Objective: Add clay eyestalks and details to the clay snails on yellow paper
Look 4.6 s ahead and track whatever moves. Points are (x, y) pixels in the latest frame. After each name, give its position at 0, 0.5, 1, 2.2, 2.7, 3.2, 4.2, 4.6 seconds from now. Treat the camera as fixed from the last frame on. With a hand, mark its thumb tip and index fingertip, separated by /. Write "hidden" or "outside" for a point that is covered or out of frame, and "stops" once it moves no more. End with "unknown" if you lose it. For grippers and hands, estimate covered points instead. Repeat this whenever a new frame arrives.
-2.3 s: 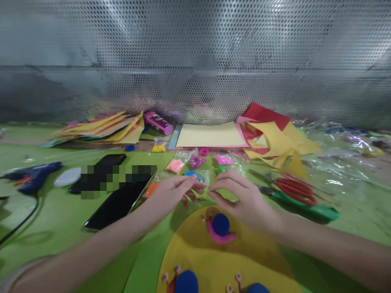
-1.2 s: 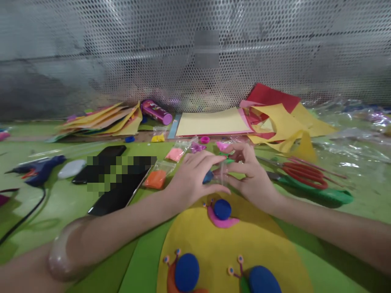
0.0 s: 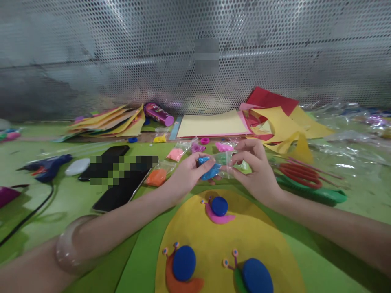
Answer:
bag of blue clay: (212, 168) (208, 166) (204, 162) (213, 171) (234, 146) (258, 147) stops
bag of yellow clay: (160, 138) (160, 138) (160, 138) (160, 138) (165, 130) (169, 122) (212, 171) (206, 175)
left hand: (216, 158)/(214, 160) (216, 159)/(211, 161) (212, 156)/(205, 158) (217, 169)/(214, 165) (174, 128)/(165, 122) (177, 124)/(172, 113) (228, 173)/(229, 138) (217, 179)/(219, 154)
right hand: (226, 163)/(231, 165) (234, 161)/(230, 155) (221, 166)/(227, 174) (228, 157)/(228, 162) (248, 130)/(247, 126) (258, 116)/(256, 112) (220, 169)/(215, 174) (223, 163)/(218, 167)

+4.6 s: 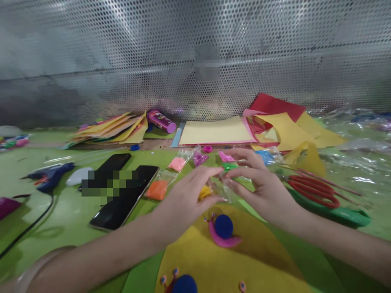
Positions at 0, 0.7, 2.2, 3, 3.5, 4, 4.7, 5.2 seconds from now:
bag of yellow clay: (209, 192) (185, 189) (192, 190) stops
green utility knife: (327, 213) (327, 213) (327, 213) (300, 200) (287, 194) (268, 177) (266, 196) (260, 192)
left hand: (221, 195)/(223, 168) (193, 192)/(194, 177) (188, 192)/(191, 176) stops
right hand: (227, 179)/(222, 183) (224, 184)/(223, 189) (247, 200)/(225, 188) (258, 206)/(241, 202) (307, 190)/(286, 195) (268, 187)/(263, 187) (283, 202)/(236, 189) (272, 194)/(239, 192)

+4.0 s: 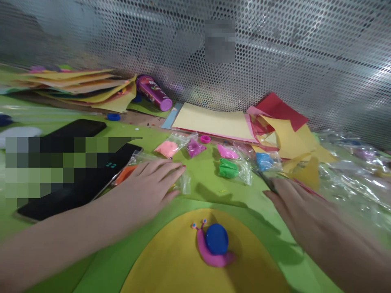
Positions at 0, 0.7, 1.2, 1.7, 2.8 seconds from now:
green utility knife: (272, 186) (266, 206) (266, 203) hidden hidden
right hand: (276, 199)/(266, 196) (288, 218)/(236, 193) (292, 213)/(242, 199) unknown

